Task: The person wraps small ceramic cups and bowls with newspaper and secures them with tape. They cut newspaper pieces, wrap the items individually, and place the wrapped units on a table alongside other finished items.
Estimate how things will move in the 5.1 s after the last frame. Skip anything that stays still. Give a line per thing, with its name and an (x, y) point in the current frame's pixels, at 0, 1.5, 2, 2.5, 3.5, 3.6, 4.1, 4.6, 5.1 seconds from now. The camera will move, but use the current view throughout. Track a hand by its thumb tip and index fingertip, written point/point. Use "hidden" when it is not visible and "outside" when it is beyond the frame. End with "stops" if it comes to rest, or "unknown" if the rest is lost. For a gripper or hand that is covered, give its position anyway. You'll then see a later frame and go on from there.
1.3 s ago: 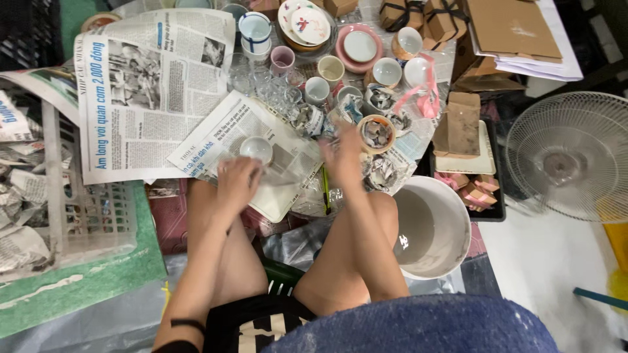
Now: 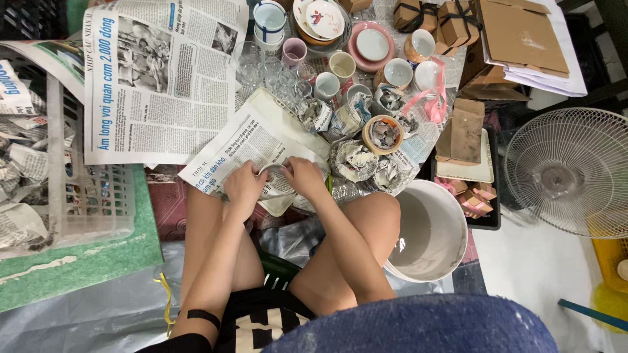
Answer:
newspaper piece with red lettering: (250, 152) (254, 156) (259, 155) (268, 153) (273, 161) stops
left hand: (266, 174)/(255, 174) (273, 198)/(277, 190) (258, 191)/(250, 186) (259, 189)/(246, 180) (266, 200)/(268, 183) (269, 198)/(267, 184) (261, 197)/(267, 181) (266, 193)/(273, 185) (270, 191)/(269, 189)
right hand: (280, 173)/(287, 165) (280, 196)/(282, 188) (280, 200)/(283, 190) (276, 202)/(283, 192) (278, 199)/(281, 174) (278, 201)/(279, 177) (275, 200)/(276, 185) (275, 196)/(280, 188) (276, 193)/(281, 189)

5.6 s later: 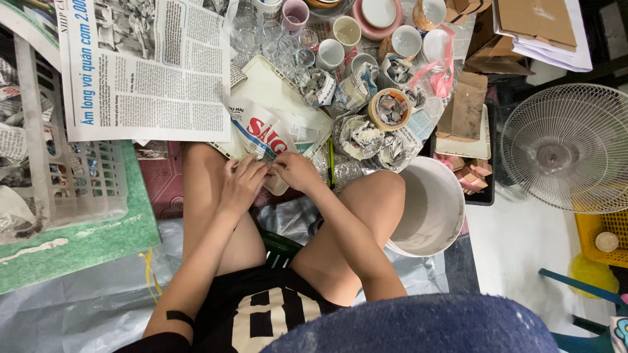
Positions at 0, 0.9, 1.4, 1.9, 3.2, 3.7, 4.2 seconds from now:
left hand: (266, 178)/(268, 165) (267, 187)/(269, 178) (269, 182)/(274, 173) (275, 183)/(276, 163) (285, 175)/(281, 163) (283, 177)/(280, 171) (274, 174)/(257, 140)
right hand: (273, 168)/(275, 166) (301, 155)/(317, 150) (290, 155)/(293, 152) (287, 173)/(287, 158) (291, 160)/(297, 156) (282, 152)/(286, 144) (282, 162)/(295, 142)

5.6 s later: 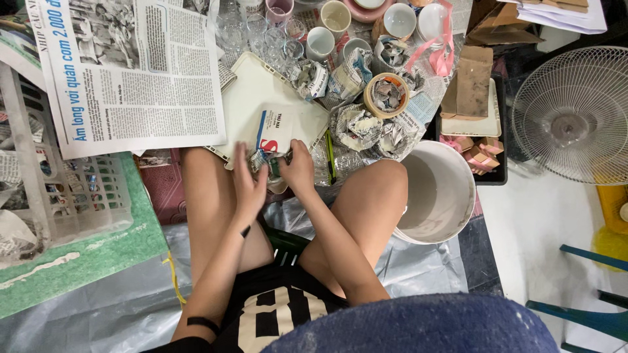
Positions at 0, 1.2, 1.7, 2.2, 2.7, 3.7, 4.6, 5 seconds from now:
newspaper piece with red lettering: (272, 147) (282, 150) (274, 153) (266, 155) (265, 172) (263, 169) (265, 167) (269, 163)
left hand: (261, 167)/(244, 146) (267, 186)/(274, 172) (275, 185)/(275, 169) (274, 190)/(275, 169) (267, 181)/(260, 148) (264, 183)/(260, 154) (272, 185)/(261, 172) (268, 176)/(261, 171)
right hand: (280, 157)/(289, 147) (296, 143)/(303, 142) (280, 162)/(289, 143) (284, 163)/(275, 136) (278, 174)/(259, 156) (268, 194)/(269, 165) (275, 171)/(278, 168) (270, 158)/(271, 144)

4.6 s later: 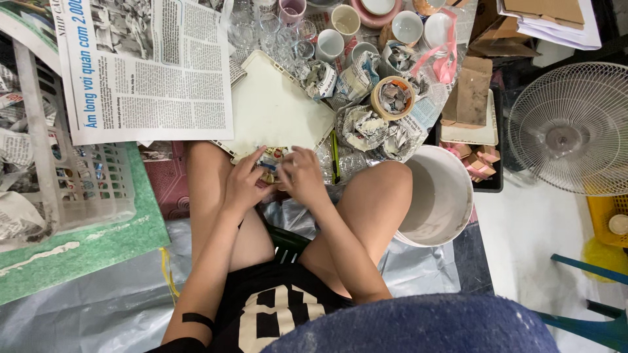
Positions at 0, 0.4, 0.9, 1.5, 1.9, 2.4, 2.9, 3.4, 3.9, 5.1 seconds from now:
newspaper piece with red lettering: (271, 165) (274, 162) (276, 162) (281, 157) (281, 154) (279, 153) (285, 154) (286, 155) stops
left hand: (277, 183)/(266, 170) (273, 174)/(266, 168) (265, 168)/(261, 146) (265, 157)/(266, 132) (270, 148)/(280, 129) (270, 155)/(269, 134) (278, 153)/(277, 136) (277, 155)/(259, 135) (277, 160)/(271, 145) (293, 173)/(269, 137)
right hand: (281, 169)/(283, 166) (275, 156)/(276, 143) (292, 157)/(291, 144) (280, 158)/(290, 146) (282, 149)/(284, 133) (286, 155)/(282, 128) (288, 153)/(288, 136) (282, 148)/(284, 136) (286, 145)/(289, 135) (291, 149)/(288, 134)

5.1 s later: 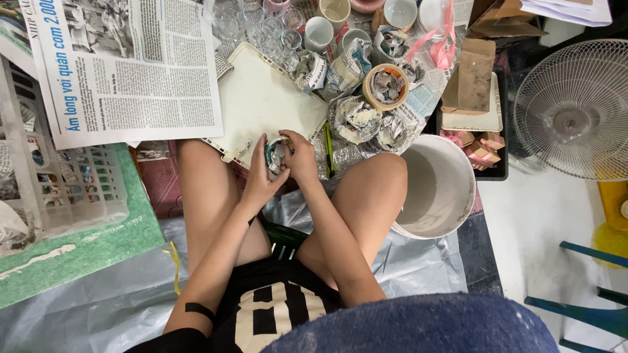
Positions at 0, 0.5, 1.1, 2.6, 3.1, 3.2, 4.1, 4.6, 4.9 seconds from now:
newspaper piece with red lettering: (277, 156) (278, 160) (281, 163) (274, 140) stops
roll of masking tape: (386, 86) (386, 86) (386, 86) (393, 95) (307, 185) (305, 188) (276, 184) (282, 192) (295, 188)
left hand: (288, 169)/(261, 134) (290, 179)/(275, 139) (293, 177)/(280, 141) (265, 164)/(238, 140) (313, 218)/(299, 156) (314, 221)/(302, 156) (237, 173)/(294, 167) (246, 175)/(305, 181) (279, 194)/(289, 174)
right hand: (284, 145)/(281, 130) (280, 147)/(277, 128) (283, 148)/(280, 134) (405, 103)/(415, 101) (310, 177)/(312, 163) (306, 179)/(308, 165) (306, 201)/(311, 173) (316, 196)/(312, 187) (318, 202)/(321, 177)

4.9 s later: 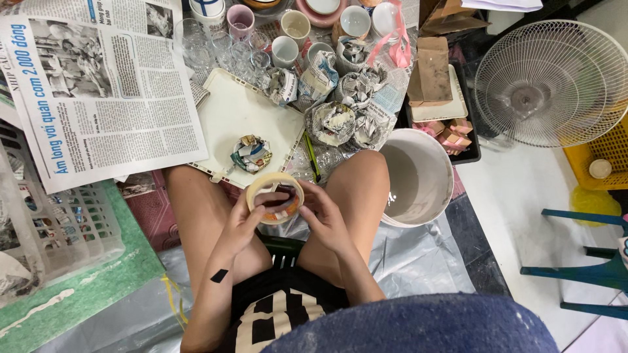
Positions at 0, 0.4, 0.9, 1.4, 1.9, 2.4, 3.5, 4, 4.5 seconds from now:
roll of masking tape: (275, 197) (281, 200) (284, 197) (287, 208) (281, 206) stops
left hand: (262, 206)/(269, 185) (275, 218)/(279, 196) (289, 225)/(268, 174) (299, 232)/(280, 180) (296, 227)/(272, 179) (296, 221)/(271, 185) (291, 218)/(275, 190) (292, 220)/(272, 186) (285, 213)/(285, 196)
right hand: (301, 208)/(300, 183) (300, 209)/(300, 181) (289, 223)/(304, 194) (307, 209)/(311, 191) (302, 210)/(311, 191) (296, 219)/(306, 190) (305, 203)/(304, 195) (306, 203)/(308, 191) (306, 200)/(308, 190)

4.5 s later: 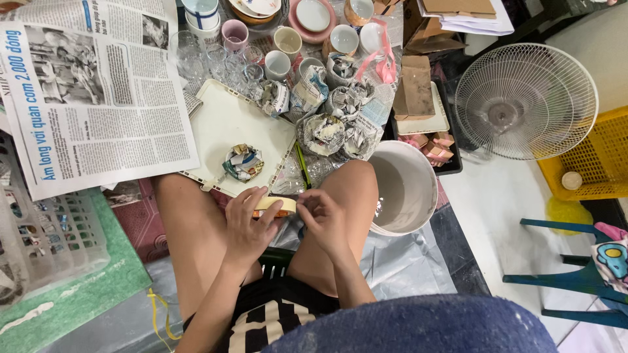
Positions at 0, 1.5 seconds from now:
left hand: (278, 218)/(279, 201) (273, 222)/(266, 198)
right hand: (299, 205)/(301, 196) (299, 210)/(316, 200)

